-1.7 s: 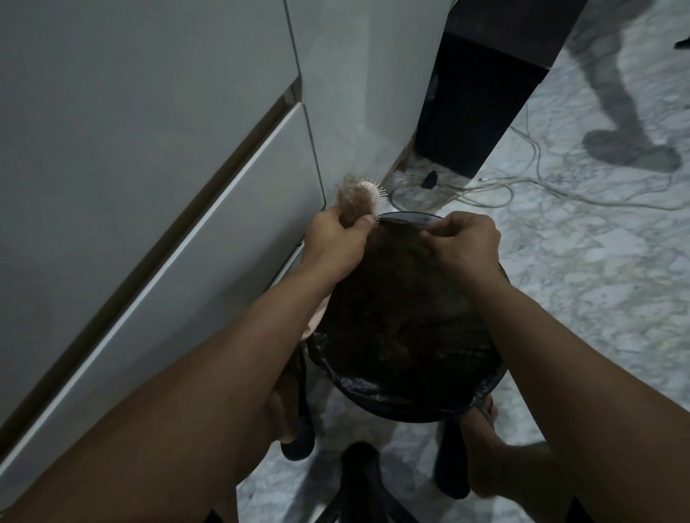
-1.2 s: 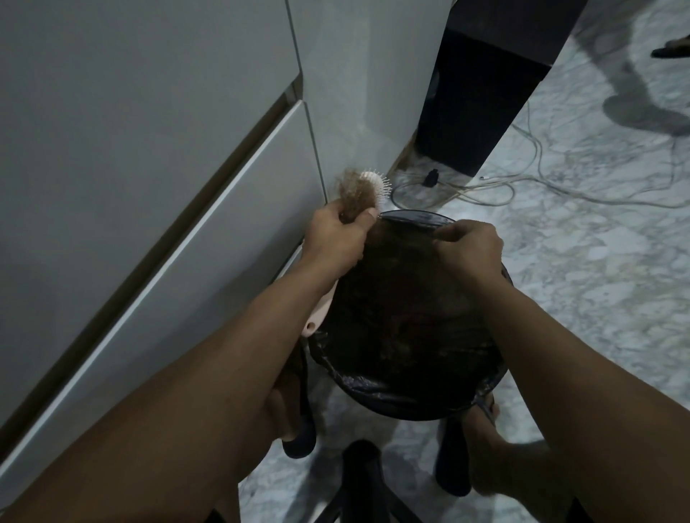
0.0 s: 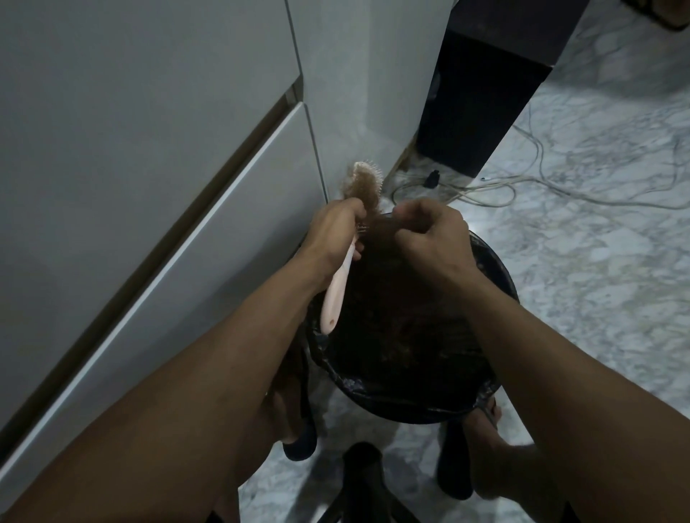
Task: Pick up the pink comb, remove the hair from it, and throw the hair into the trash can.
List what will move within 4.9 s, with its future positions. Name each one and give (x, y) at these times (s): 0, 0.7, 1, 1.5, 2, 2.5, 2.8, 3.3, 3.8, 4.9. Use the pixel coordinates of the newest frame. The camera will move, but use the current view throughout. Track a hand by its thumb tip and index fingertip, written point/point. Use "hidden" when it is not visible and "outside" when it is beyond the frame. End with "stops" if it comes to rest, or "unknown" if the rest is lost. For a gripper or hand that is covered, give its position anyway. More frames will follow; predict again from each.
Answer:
pink comb: (347, 248) (337, 246) (344, 247) (339, 244) (339, 246) (338, 245) (340, 242) (338, 240) (337, 240) (332, 248)
clump of brown hair: (362, 190) (354, 193) (362, 193) (355, 191) (378, 218) (391, 220) (391, 220) (391, 220) (383, 219) (375, 214)
left hand: (367, 210)/(369, 220) (355, 191)/(355, 208) (364, 196)/(367, 212) (350, 191)/(353, 198) (384, 235)/(375, 242) (380, 235)/(368, 247) (398, 225)/(369, 245) (385, 220)/(364, 244) (383, 222)/(365, 243) (359, 205)/(357, 228)
right hand: (401, 234)/(393, 216) (407, 230)/(406, 224) (382, 245)/(383, 217) (412, 229)/(411, 227) (393, 221)/(389, 200) (415, 205)/(415, 202) (405, 218)/(404, 211) (413, 212)/(418, 207) (400, 238)/(382, 198) (427, 207)/(424, 202)

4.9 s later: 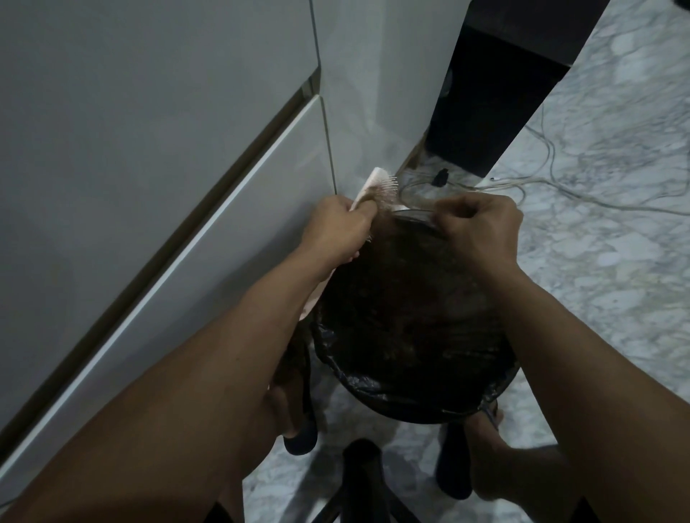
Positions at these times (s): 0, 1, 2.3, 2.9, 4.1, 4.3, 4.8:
pink comb: (342, 244) (342, 245) (352, 240) (350, 241) (353, 224) (351, 222) (350, 228)
clump of brown hair: (386, 211) (383, 208) (394, 210) (417, 207) (411, 211) hidden hidden
left hand: (371, 201)/(368, 225) (372, 210)/(367, 224) (371, 218)/(377, 226) (383, 209)/(383, 218) (360, 209)/(373, 199) (357, 204)/(367, 193) (358, 215)/(369, 204)
right hand: (440, 205)/(436, 200) (433, 221)/(434, 206) (402, 228)/(413, 181) (440, 208)/(430, 190) (414, 229)/(406, 204) (422, 237)/(411, 204) (417, 235)/(419, 212)

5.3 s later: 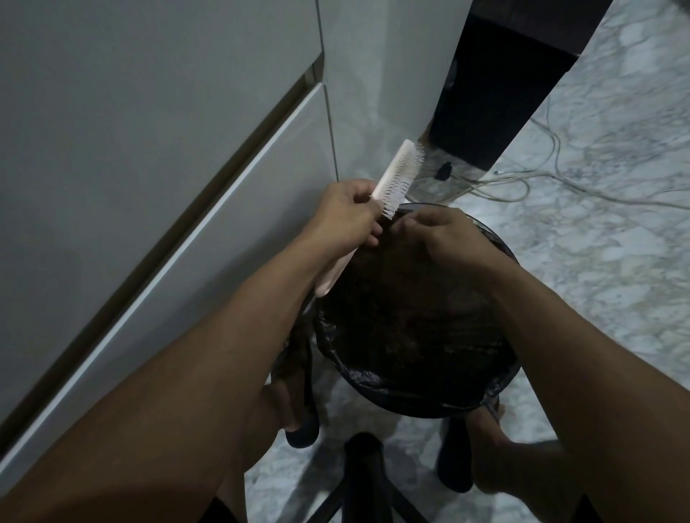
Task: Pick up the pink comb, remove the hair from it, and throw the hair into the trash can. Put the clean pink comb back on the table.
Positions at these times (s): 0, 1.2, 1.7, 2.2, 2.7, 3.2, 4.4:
pink comb: (365, 218) (377, 212) (373, 229) (370, 267) (354, 256) hidden hidden
left hand: (375, 203)/(385, 192) (384, 205)/(394, 191) (380, 235)/(381, 220) (380, 268)/(390, 260) (353, 271)/(362, 259) unknown
right hand: (405, 224)/(392, 232) (408, 214)/(398, 202) (438, 196)/(442, 190) (409, 249)/(398, 246) (491, 252)/(474, 179) unknown

